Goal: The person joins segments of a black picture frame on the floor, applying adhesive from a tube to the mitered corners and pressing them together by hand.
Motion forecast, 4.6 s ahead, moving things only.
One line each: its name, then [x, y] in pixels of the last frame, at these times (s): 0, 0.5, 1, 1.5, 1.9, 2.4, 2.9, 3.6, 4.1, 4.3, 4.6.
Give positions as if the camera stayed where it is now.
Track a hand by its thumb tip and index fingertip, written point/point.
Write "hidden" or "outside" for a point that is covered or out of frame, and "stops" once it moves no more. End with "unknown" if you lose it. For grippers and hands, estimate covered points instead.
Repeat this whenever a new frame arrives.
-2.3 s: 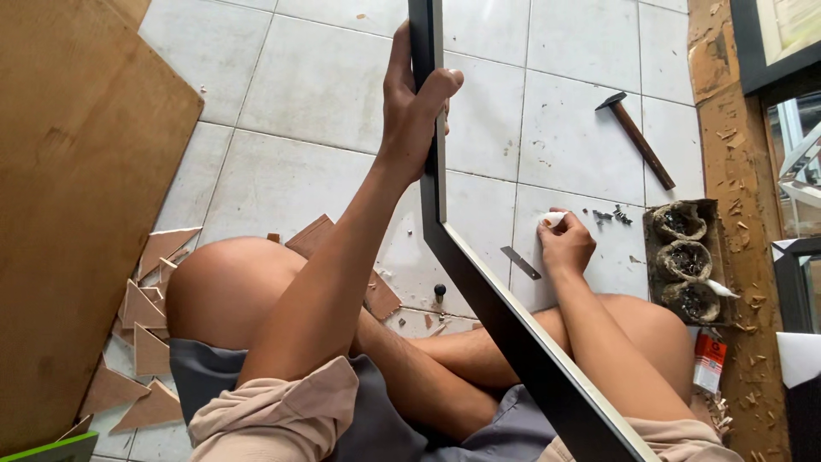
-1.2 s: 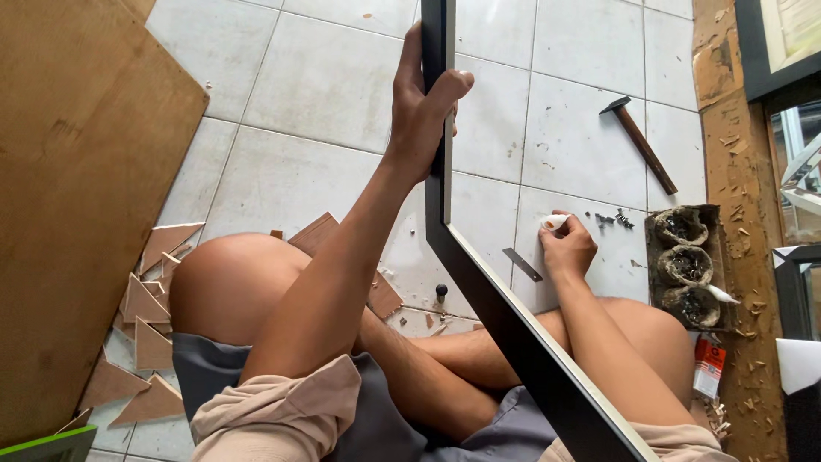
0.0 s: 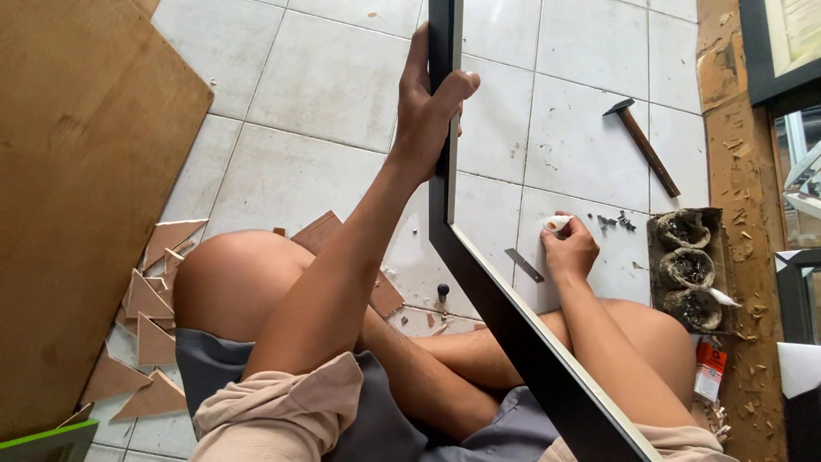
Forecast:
right hand: [547, 232]/[553, 218] [547, 233]/[553, 217] [547, 232]/[553, 216] [547, 232]/[553, 217] [548, 232]/[554, 217] [548, 233]/[554, 217] [548, 233]/[555, 216] [562, 240]/[559, 215] [568, 244]/[560, 216] [567, 243]/[561, 215] [567, 230]/[593, 215]

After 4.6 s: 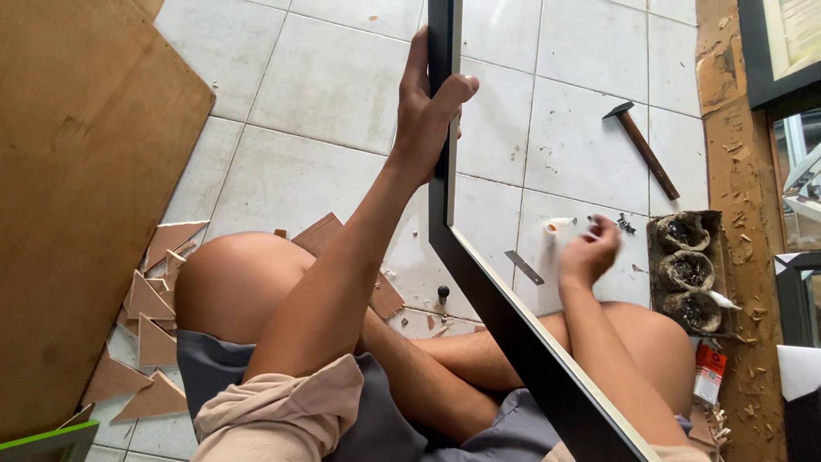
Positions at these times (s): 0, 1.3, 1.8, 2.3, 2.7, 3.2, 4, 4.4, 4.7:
black picture frame with cream back: [444, 234] [490, 228] [496, 202] [567, 107] [559, 47] [479, 21] [444, 19] [432, 16] [426, 4]
left hand: [469, 79]/[461, 44] [655, 319]/[606, 235] outside outside outside [423, 31]/outside [387, 68]/[382, 49] [384, 82]/[387, 79] [398, 124]/[399, 126]
right hand: [566, 231]/[593, 216] [512, 99]/[472, 137] [510, 67]/[475, 112] [594, 94]/[559, 124] [638, 109]/[618, 105] [617, 133]/[604, 131] [565, 156]/[556, 158] [547, 152]/[538, 153] [496, 146]/[508, 157]

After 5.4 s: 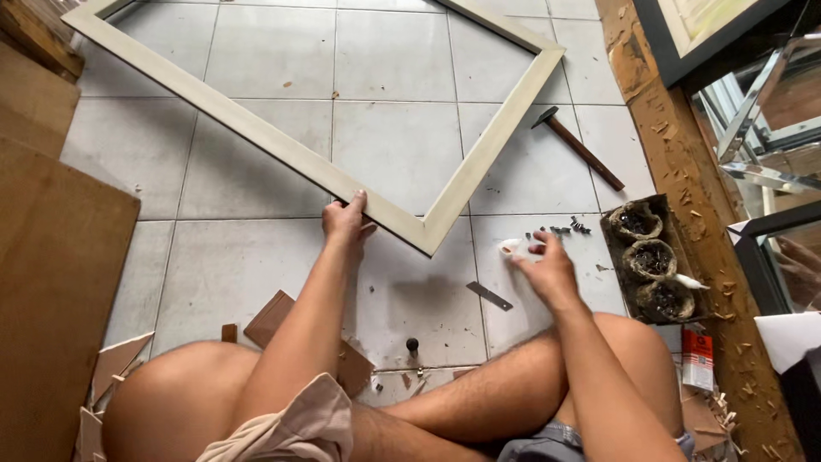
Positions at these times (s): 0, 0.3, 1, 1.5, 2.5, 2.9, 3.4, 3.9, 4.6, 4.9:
black picture frame with cream back: [327, 77] [328, 82] [340, 98] [338, 103] [338, 104] [339, 103] [340, 101] [338, 89] [343, 78] [356, 71]
small white glue tube: [509, 248] [498, 239] [436, 253] [435, 253] [435, 257] [439, 264] [439, 265] [505, 235] stops
left hand: [361, 192]/[354, 201] [370, 199]/[348, 210] [368, 199]/[347, 212] [370, 199]/[348, 211] [370, 199]/[349, 212] [369, 200]/[348, 212] [370, 199]/[348, 211] [359, 200]/[347, 212] [361, 206]/[335, 213] [349, 211]/[344, 211]
right hand: [519, 258]/[534, 238] [481, 239]/[481, 234] [433, 254]/[439, 258] [431, 252]/[439, 261] [431, 258]/[441, 271] [435, 266]/[444, 276] [435, 266]/[444, 275] [496, 240]/[503, 228] [445, 271]/[444, 264] [444, 255]/[442, 248]

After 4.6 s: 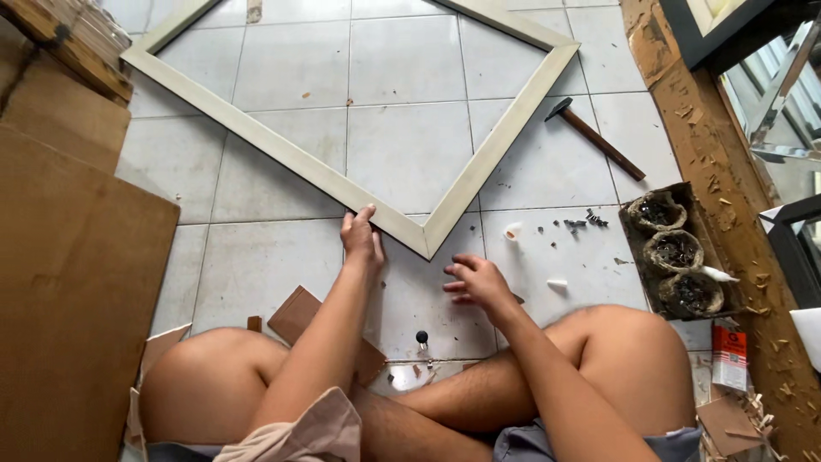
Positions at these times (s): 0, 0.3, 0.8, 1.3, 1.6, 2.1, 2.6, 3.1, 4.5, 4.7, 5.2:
black picture frame with cream back: [353, 83] [362, 77] [353, 79] [329, 60] outside outside outside outside outside [357, 6] [345, 68]
left hand: [373, 204]/[352, 212] [361, 209]/[360, 209] [352, 207]/[350, 208] [316, 185]/[351, 173] [360, 166]/[380, 172] [422, 30]/[446, 50] outside outside [326, 70]/[260, 105] [314, 103]/[279, 122] [312, 175]/[281, 174]
right hand: [453, 264]/[455, 258] [451, 248]/[452, 242] [481, 243]/[481, 203] [383, 203]/[363, 172] [287, 39]/[290, 23] outside outside outside outside [474, 55]/[482, 66] [436, 179]/[442, 181]

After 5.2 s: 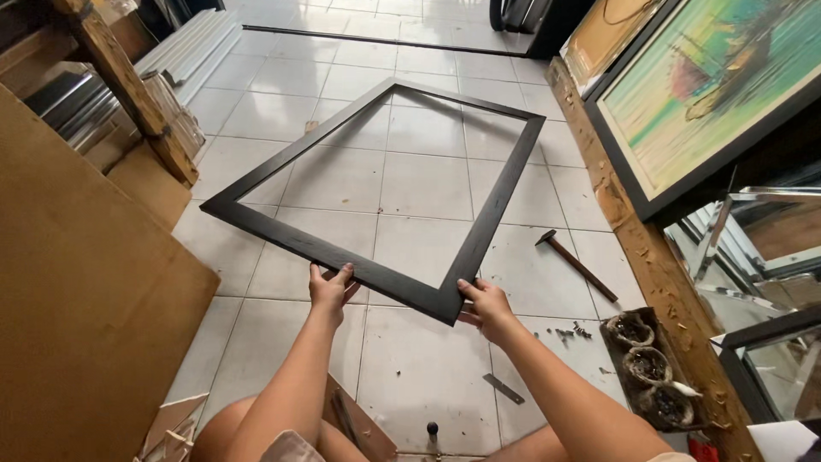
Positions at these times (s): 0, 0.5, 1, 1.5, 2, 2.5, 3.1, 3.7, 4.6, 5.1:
black picture frame with cream back: [391, 186] [394, 195] [393, 201] [390, 202] [398, 207] [398, 207] [398, 207] [398, 207] [398, 195] [384, 173]
left hand: [352, 263]/[322, 260] [353, 288]/[320, 286] [350, 250]/[327, 247] [252, 219]/[218, 231] [431, 409]/[415, 392] [431, 452]/[422, 416] [430, 427]/[426, 417] [430, 447]/[419, 420] [450, 435]/[421, 400] [465, 442]/[440, 408]
right hand: [457, 279]/[459, 281] [446, 309]/[450, 312] [448, 318]/[451, 318] [443, 318]/[451, 317] [449, 349]/[449, 339] [440, 411]/[436, 397] [443, 421]/[436, 420] [422, 380]/[443, 373] [368, 340]/[367, 302] [421, 308]/[395, 284]

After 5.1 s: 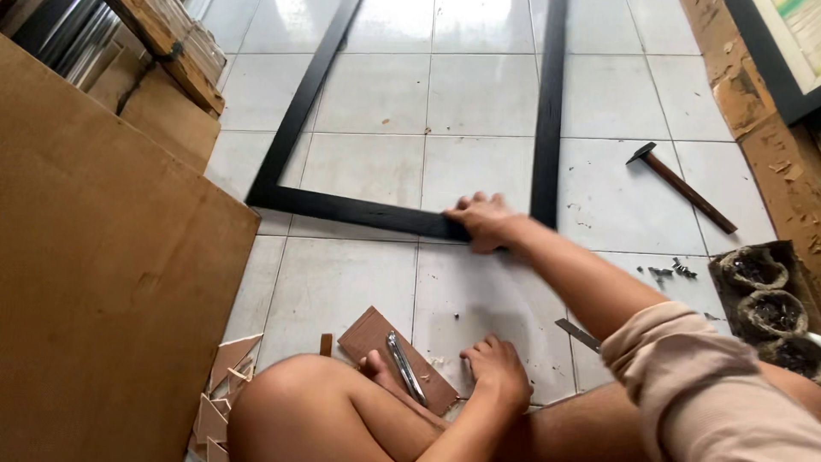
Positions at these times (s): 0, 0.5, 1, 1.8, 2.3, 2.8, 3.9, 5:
black picture frame with cream back: [430, 77] [451, 82] [448, 102] [444, 114] [444, 111] [466, 91] [464, 115] [448, 103]
left hand: [530, 385]/[500, 349] [529, 381]/[499, 348] [524, 380]/[499, 346] [519, 377]/[495, 350] [521, 379]/[498, 346] [521, 373]/[498, 350] [518, 372]/[497, 350] [398, 295]/[397, 249]
right hand: [478, 242]/[447, 215] [455, 222]/[429, 192] [478, 238]/[435, 230] [479, 218]/[487, 219] [471, 242]/[455, 202] [538, 217]/[531, 186] [451, 214]/[416, 192] [483, 220]/[453, 200]

